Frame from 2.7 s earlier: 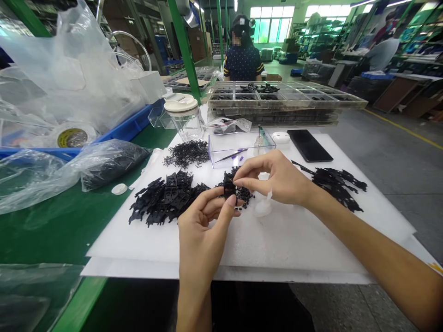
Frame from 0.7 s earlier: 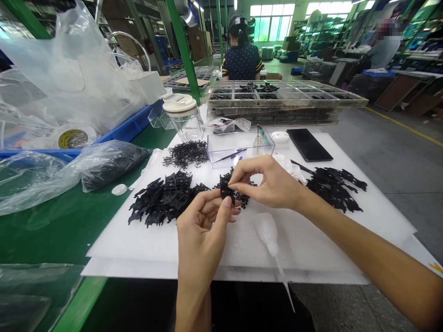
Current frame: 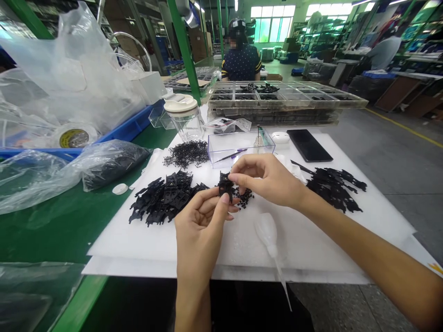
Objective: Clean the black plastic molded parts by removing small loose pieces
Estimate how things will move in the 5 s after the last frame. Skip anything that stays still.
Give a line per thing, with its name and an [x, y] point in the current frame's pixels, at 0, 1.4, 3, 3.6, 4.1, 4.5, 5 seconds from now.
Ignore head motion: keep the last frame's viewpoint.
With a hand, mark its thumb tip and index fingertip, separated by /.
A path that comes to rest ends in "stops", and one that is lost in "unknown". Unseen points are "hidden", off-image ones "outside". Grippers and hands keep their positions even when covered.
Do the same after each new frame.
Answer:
black plastic molded part: [226, 186] [226, 190] [218, 215] [222, 208] [213, 191] [205, 198] [209, 201]
white squeeze bottle with long nozzle: [268, 235] [268, 235] [268, 235] [268, 235] [268, 235] [266, 246] [254, 198]
right hand: [228, 181]/[232, 181] [224, 185]/[224, 182] [211, 215]/[229, 204] [217, 215]/[227, 203] [223, 178]/[241, 189] [249, 235]/[290, 232] [238, 181]/[260, 198]

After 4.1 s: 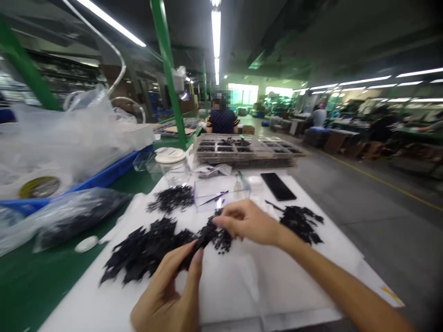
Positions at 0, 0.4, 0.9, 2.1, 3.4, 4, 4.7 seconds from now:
black plastic molded part: [202, 241] [195, 248] [198, 252] [210, 249] [224, 253] stops
white squeeze bottle with long nozzle: [249, 275] [249, 292] [236, 243] [246, 204] [251, 215] stops
left hand: [198, 255]/[194, 251] [198, 254]/[193, 248] [203, 256]/[199, 249] [212, 253]/[211, 246] [221, 252]/[223, 250] stops
right hand: [211, 228]/[226, 236] [235, 286]/[272, 276] [223, 230]/[242, 243] [250, 200]/[241, 209] [248, 207]/[241, 223] stops

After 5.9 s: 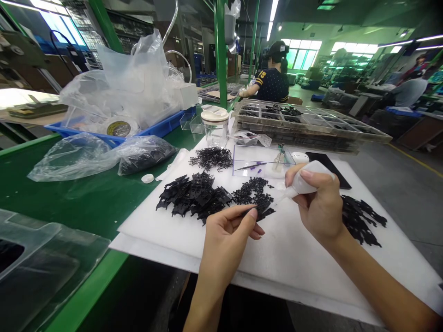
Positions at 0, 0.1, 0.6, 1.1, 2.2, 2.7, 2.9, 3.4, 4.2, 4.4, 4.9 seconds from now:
black plastic molded part: [262, 211] [262, 211] [263, 211] [257, 206] [228, 197] [235, 202] [227, 196] [250, 207] [242, 201] [237, 199] [237, 199]
white squeeze bottle with long nozzle: [309, 179] [309, 179] [308, 179] [302, 162] [252, 233] stops
thin metal pick tool: [280, 155] [280, 155] [280, 155] [280, 155] [280, 155] [280, 155] [280, 155] [283, 151] [288, 151] [271, 168] [267, 170]
left hand: [258, 211]/[261, 209] [258, 210]/[261, 209] [259, 209]/[261, 208] [256, 206]/[257, 202] [229, 201]/[224, 195] [238, 206]/[235, 199] [226, 202]/[225, 196] [251, 209]/[249, 207] [247, 201]/[245, 200] [243, 199]/[243, 199] [242, 199]/[243, 200]
right hand: [299, 173]/[290, 189] [298, 173]/[289, 190] [298, 172]/[289, 189] [290, 162]/[286, 150] [265, 239]/[254, 210] [288, 148]/[294, 144] [279, 149]/[282, 148] [287, 148]/[286, 147] [305, 140]/[307, 140] [279, 157]/[282, 155] [271, 161]/[274, 161]

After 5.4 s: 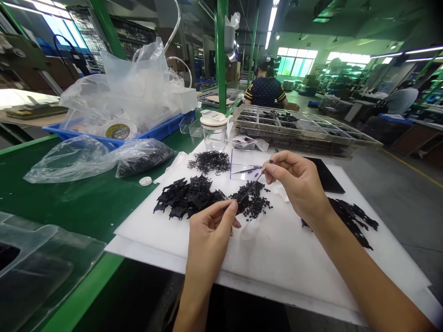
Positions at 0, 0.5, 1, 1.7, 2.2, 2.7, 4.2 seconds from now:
black plastic molded part: [235, 203] [236, 203] [236, 203] [236, 203] [237, 203] [241, 204] [247, 206]
thin metal pick tool: [262, 175] [263, 176] [262, 176] [261, 177] [260, 177] [272, 166] [269, 167]
right hand: [266, 167]/[269, 168] [267, 167]/[270, 168] [264, 168]/[267, 170] [264, 167]/[263, 165] [264, 166]/[265, 166] [284, 154]/[286, 156] [274, 161]/[276, 161]

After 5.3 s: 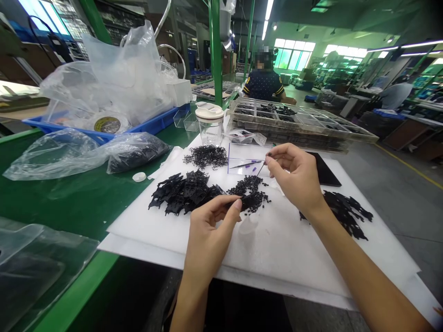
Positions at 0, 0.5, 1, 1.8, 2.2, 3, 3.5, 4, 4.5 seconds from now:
thin metal pick tool: [262, 166] [261, 167] [261, 167] [260, 168] [260, 168] [258, 169] [257, 171] stops
right hand: [265, 159]/[268, 159] [266, 160]/[267, 159] [265, 161]/[266, 160] [262, 163]/[264, 162] [262, 163]/[263, 163] [259, 166]/[261, 166] [257, 168]/[258, 168] [257, 168]/[258, 168] [256, 171]/[255, 170]

